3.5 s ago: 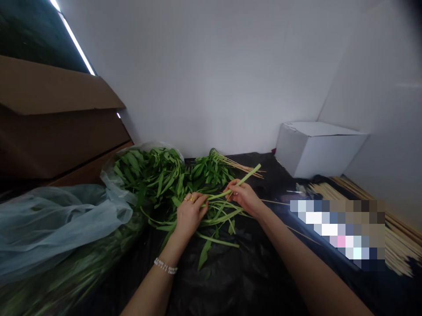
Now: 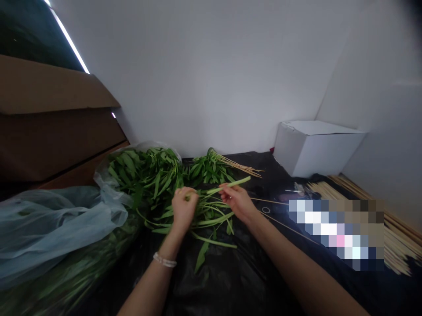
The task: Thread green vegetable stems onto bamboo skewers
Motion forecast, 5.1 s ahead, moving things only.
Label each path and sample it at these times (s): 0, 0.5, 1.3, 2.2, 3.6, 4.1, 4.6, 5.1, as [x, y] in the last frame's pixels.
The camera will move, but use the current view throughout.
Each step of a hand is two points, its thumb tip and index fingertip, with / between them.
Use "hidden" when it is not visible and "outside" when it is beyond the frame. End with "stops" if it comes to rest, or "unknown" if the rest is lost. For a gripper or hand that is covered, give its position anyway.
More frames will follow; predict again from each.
bunch of leafy green shoots: [183, 202] [168, 193] [159, 194] hidden hidden [151, 226] [126, 196] [164, 187]
thick water spinach stalk: [226, 186] [234, 181] [223, 202] [228, 202] hidden hidden hidden hidden
curved water spinach stalk: hidden hidden hidden hidden [196, 230] [228, 146] [218, 158] [210, 170]
left hand: [189, 194]/[193, 196] [185, 185]/[176, 176] [156, 173]/[171, 184] unknown
right hand: [225, 186]/[224, 185] [229, 184]/[229, 180] [208, 213]/[208, 207] [226, 200]/[216, 196] [205, 234]/[204, 235] [241, 174]/[239, 176] [235, 179]/[233, 181] [231, 183]/[227, 185]

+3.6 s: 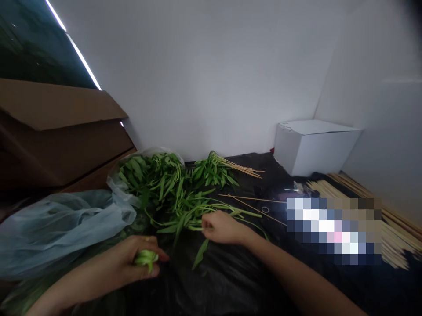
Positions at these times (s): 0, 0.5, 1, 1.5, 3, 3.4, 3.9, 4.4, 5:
bunch of leafy green shoots: hidden [156, 222] [135, 196] [168, 188] [180, 195] [185, 199] [185, 200] [165, 192] [197, 202]
curved water spinach stalk: [198, 228] [225, 149] [216, 161] [208, 172] [213, 185] [215, 187] [212, 189] [226, 176] [216, 196]
right hand: [206, 231]/[206, 232] [238, 175]/[236, 176] [232, 180]/[230, 181] [228, 183]/[225, 186] [228, 188]/[225, 187] [225, 188]/[222, 189] [223, 193]/[220, 193] [233, 183]/[230, 184] [217, 200]/[212, 198]

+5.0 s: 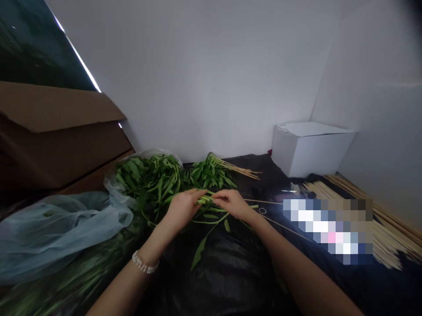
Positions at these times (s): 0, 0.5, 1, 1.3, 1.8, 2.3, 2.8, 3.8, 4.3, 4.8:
bunch of leafy green shoots: [194, 204] [174, 215] [145, 231] [149, 210] [177, 216] [129, 261] [148, 256] [165, 199] [175, 199] [178, 201]
thin water spinach stalk: hidden [216, 222] [206, 204] [207, 192] [201, 212] hidden hidden hidden hidden hidden
long leafy water spinach stalk: hidden hidden hidden hidden hidden [210, 194] [210, 191] [212, 172] stops
right hand: [214, 201]/[210, 200] [217, 207]/[216, 209] [214, 204]/[212, 208] [218, 190]/[218, 195] [208, 206]/[205, 209] [224, 198]/[224, 197] [228, 196]/[226, 195] [238, 181]/[235, 177] stops

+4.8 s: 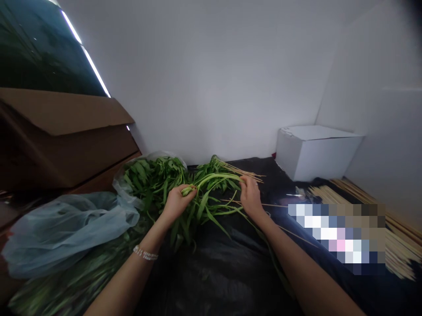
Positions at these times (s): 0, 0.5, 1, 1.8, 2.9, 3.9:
bunch of leafy green shoots: [183, 202] [175, 200] [157, 200] [183, 201] [163, 201] [194, 202]
long leafy water spinach stalk: [218, 176] [213, 183] [216, 178] [213, 184] [215, 182] [215, 190]
left hand: [196, 191]/[196, 190] [181, 187]/[179, 191] [162, 182]/[160, 185] [195, 191]/[196, 189] [166, 185]/[167, 186] [205, 193]/[206, 190]
right hand: [243, 184]/[238, 180] [238, 187]/[231, 182] [242, 185]/[236, 180] [235, 190]/[227, 183] [238, 188]/[232, 184] [224, 197]/[220, 190]

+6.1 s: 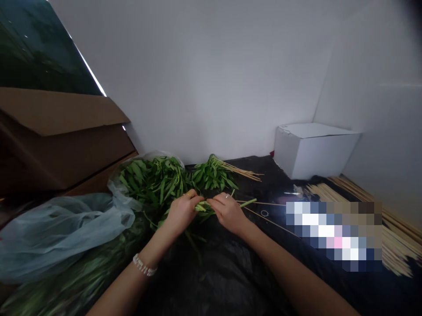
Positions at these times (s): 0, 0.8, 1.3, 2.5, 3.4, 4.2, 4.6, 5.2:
bunch of leafy green shoots: [193, 212] hidden hidden [177, 207] [167, 202] [171, 211] [187, 212] [177, 209]
branching water spinach stalk: [216, 208] [214, 207] [210, 185] [206, 192] [208, 189] [208, 192] [215, 198] [206, 195]
right hand: [213, 206]/[206, 200] [231, 206]/[229, 209] [225, 192]/[222, 193] [220, 195]/[221, 195] [223, 193]/[223, 195] [221, 194]/[221, 193] [217, 199]/[215, 199] [220, 197]/[219, 196]

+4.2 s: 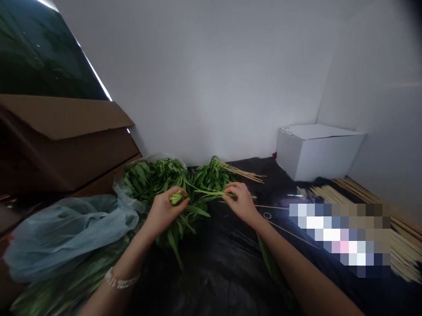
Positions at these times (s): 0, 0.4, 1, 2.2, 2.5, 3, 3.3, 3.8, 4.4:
bunch of leafy green shoots: [175, 212] [190, 214] [181, 211] [192, 212] [192, 212] [168, 201] [153, 198] [202, 244] [202, 244]
branching water spinach stalk: [211, 193] [218, 200] [209, 197] [214, 200] [213, 201] [222, 188] [227, 178] [240, 185] [238, 186]
left hand: [188, 198]/[187, 197] [197, 205]/[201, 202] [185, 200]/[186, 200] [200, 204]/[205, 198] [200, 207]/[202, 203] [169, 183]/[173, 183] [165, 190]/[167, 185] [227, 235]/[230, 213] [192, 189]/[191, 188]
right hand: [224, 195]/[224, 195] [219, 200]/[218, 201] [223, 199]/[222, 198] [223, 200]/[223, 200] [222, 202]/[221, 203] [230, 195]/[231, 193] [233, 189]/[233, 187] [239, 184]/[236, 182] [234, 187]/[233, 184]

